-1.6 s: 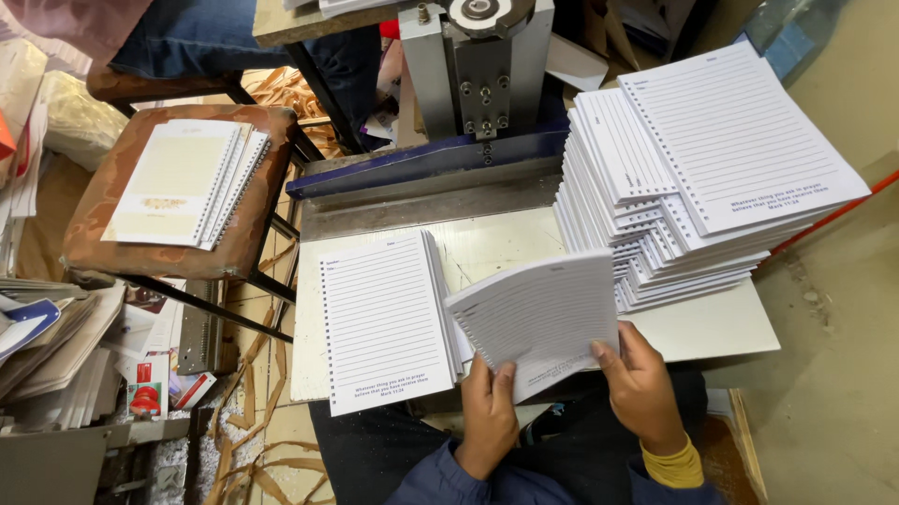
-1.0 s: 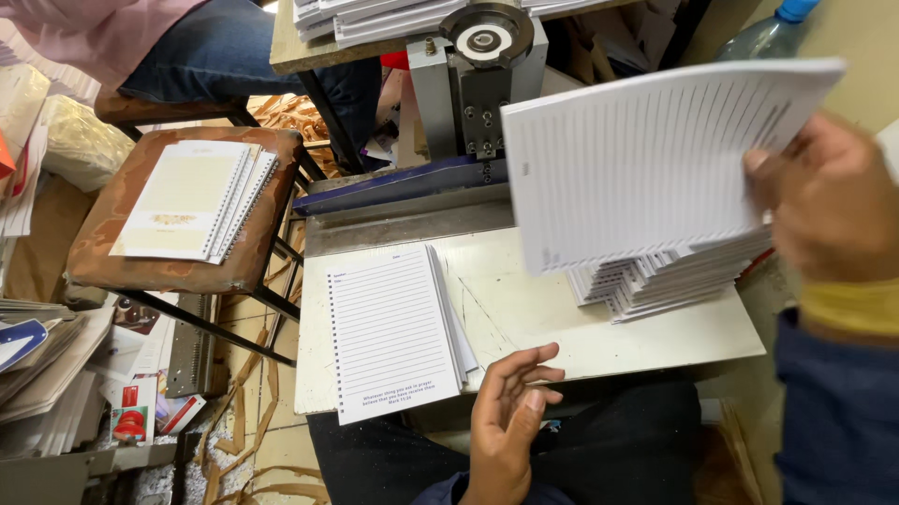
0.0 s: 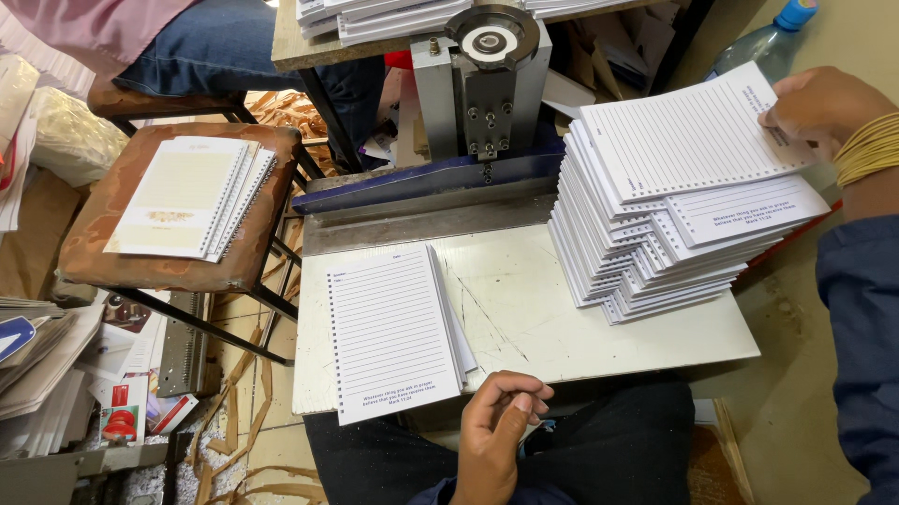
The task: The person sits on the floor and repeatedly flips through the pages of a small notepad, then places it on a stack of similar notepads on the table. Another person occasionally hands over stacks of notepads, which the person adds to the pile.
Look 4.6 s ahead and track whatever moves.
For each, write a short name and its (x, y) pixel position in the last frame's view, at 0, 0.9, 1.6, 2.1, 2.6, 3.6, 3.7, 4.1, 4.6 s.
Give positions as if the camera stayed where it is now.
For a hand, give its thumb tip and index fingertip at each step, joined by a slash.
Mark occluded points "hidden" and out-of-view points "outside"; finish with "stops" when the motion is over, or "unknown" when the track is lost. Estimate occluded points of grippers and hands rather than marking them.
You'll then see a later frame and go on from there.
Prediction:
lined punched notepad: (694, 137) (623, 151) stops
lined punched notepad: (392, 334) (392, 334) (375, 320) (380, 325) (372, 320) (375, 320) (376, 316) (370, 316) (368, 313)
left hand: (526, 396)/(542, 389) (400, 342)/(409, 347) (406, 338)/(401, 348) (405, 327)/(398, 352) (408, 336)/(397, 348) (419, 343)/(389, 347) (409, 345)/(377, 343) (420, 351)/(398, 356) (421, 349)/(398, 356)
right hand: (763, 117)/(773, 94) (442, 393)/(481, 401) (436, 394)/(457, 405) (430, 395)/(462, 403) (438, 401)/(454, 417) stops

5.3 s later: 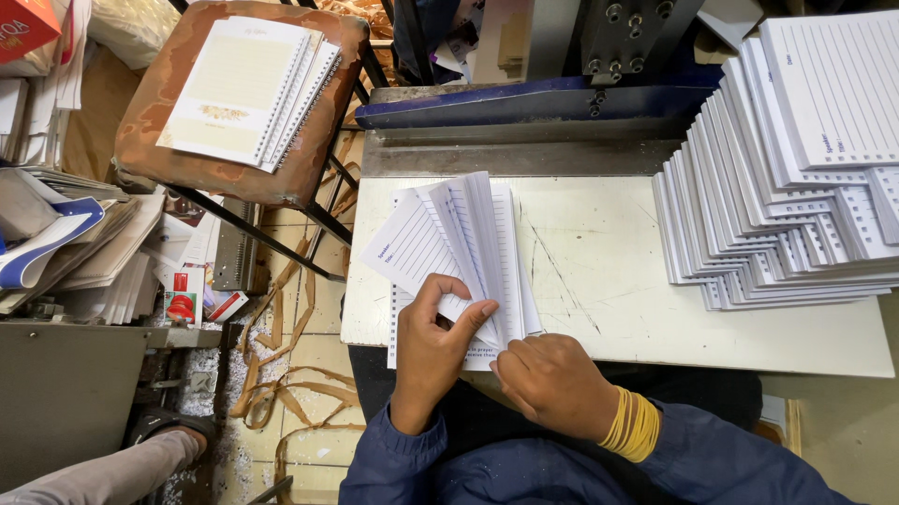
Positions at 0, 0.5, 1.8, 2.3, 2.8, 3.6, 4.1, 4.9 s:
left hand: (491, 302)/(464, 306) (478, 301)/(468, 303) (500, 316)/(432, 248) (494, 312)/(432, 246) (496, 313)/(448, 253) (486, 309)/(432, 249) (496, 314)/(452, 258) (481, 305)/(449, 256)

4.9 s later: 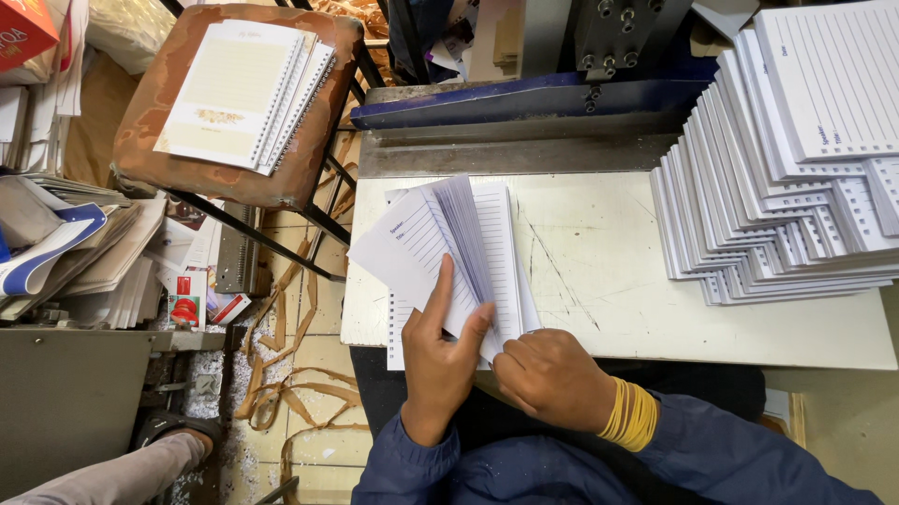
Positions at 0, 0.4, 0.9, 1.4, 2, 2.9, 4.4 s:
left hand: (479, 306)/(446, 257) (492, 310)/(445, 255) (467, 308)/(425, 255) (489, 311)/(441, 257) (456, 313)/(433, 256) (485, 311)/(434, 257) (484, 312)/(424, 256)

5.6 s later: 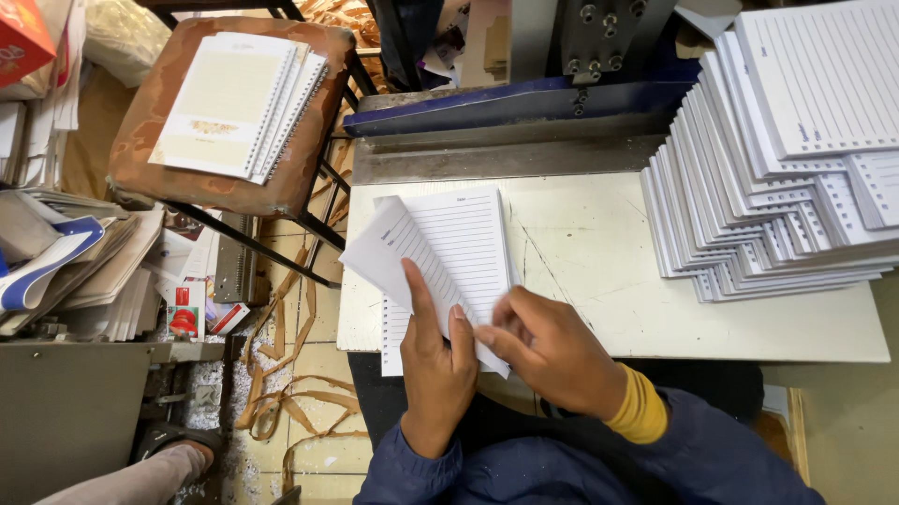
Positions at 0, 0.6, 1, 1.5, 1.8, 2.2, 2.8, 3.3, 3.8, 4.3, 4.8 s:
lined punched notepad: (419, 278) (538, 315) (694, 306) (663, 299) (650, 300) (642, 268) outside outside outside (884, 78) (884, 78)
thick stack of lined punched sheets: (466, 264) (466, 264) (466, 264) (466, 264) (466, 264) (466, 264) (466, 264) (466, 264) (466, 264) (437, 284) (434, 286)
left hand: (459, 311)/(404, 264) (458, 305)/(464, 265) (602, 333)/(625, 309) (577, 330)/(587, 305) (574, 332)/(581, 312) (614, 337)/(610, 294) (439, 321)/(456, 306) (387, 320)/(398, 307) (352, 324)/(361, 310) (410, 328)/(385, 287) (416, 341)/(397, 300)
right hand: (478, 341)/(499, 330) (600, 314)/(580, 281) (691, 318)/(683, 311) (669, 326)/(667, 298) (672, 336)/(665, 311) (688, 362)/(687, 326) outside outside outside (526, 355)/(545, 295) (496, 363)/(521, 300)

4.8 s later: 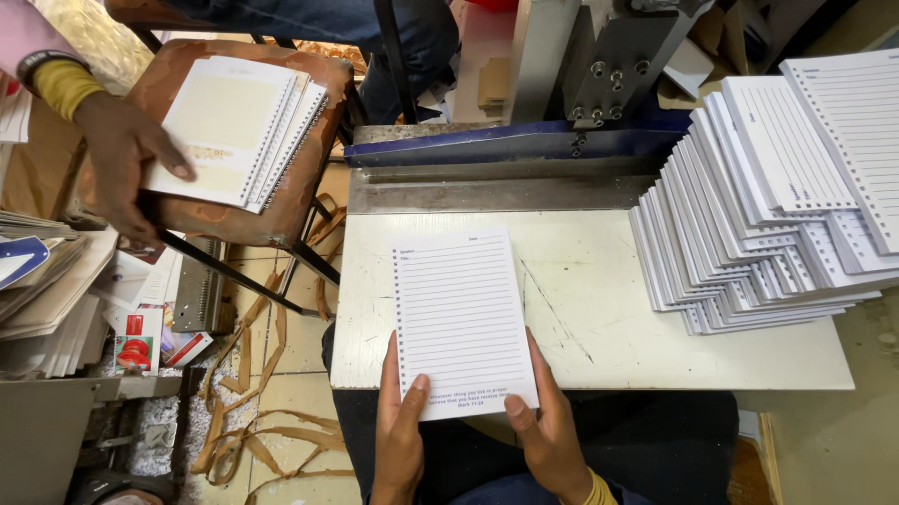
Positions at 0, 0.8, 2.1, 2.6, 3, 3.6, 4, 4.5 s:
thick stack of lined punched sheets: (462, 323) (439, 373) (492, 311) (490, 302) (496, 302) (508, 290) stops
left hand: (422, 375)/(396, 331) (369, 427)/(377, 392) (428, 348)/(388, 263) (434, 367)/(380, 253) (429, 376)/(384, 235) (453, 384)/(387, 232) (443, 310)/(411, 230) (445, 304)/(448, 269)
right hand: (511, 397)/(526, 329) (527, 432)/(510, 404) (547, 346)/(566, 258) (545, 367)/(591, 243) (542, 369)/(586, 242) (558, 359)/(597, 225) (586, 320)/(590, 227) (580, 306)/(566, 256)

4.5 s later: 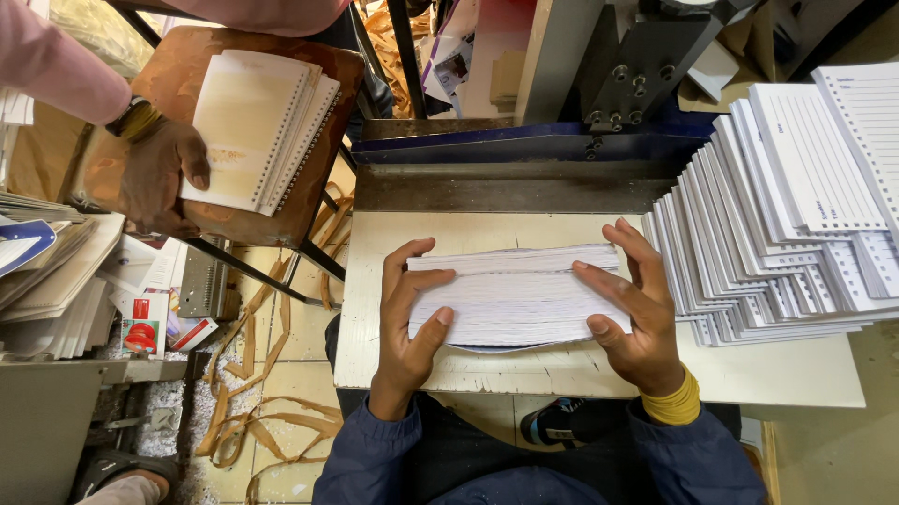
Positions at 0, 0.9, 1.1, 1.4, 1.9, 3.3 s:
left hand: (450, 314)/(454, 277) (456, 312)/(465, 268) (461, 322)/(469, 273) (470, 326)/(474, 270) (544, 398)/(529, 237) (531, 345)/(520, 249)
right hand: (588, 320)/(576, 267) (587, 332)/(571, 260) (588, 336)/(571, 260) (585, 338)/(568, 264) (593, 333)/(582, 254) (530, 359)/(532, 240)

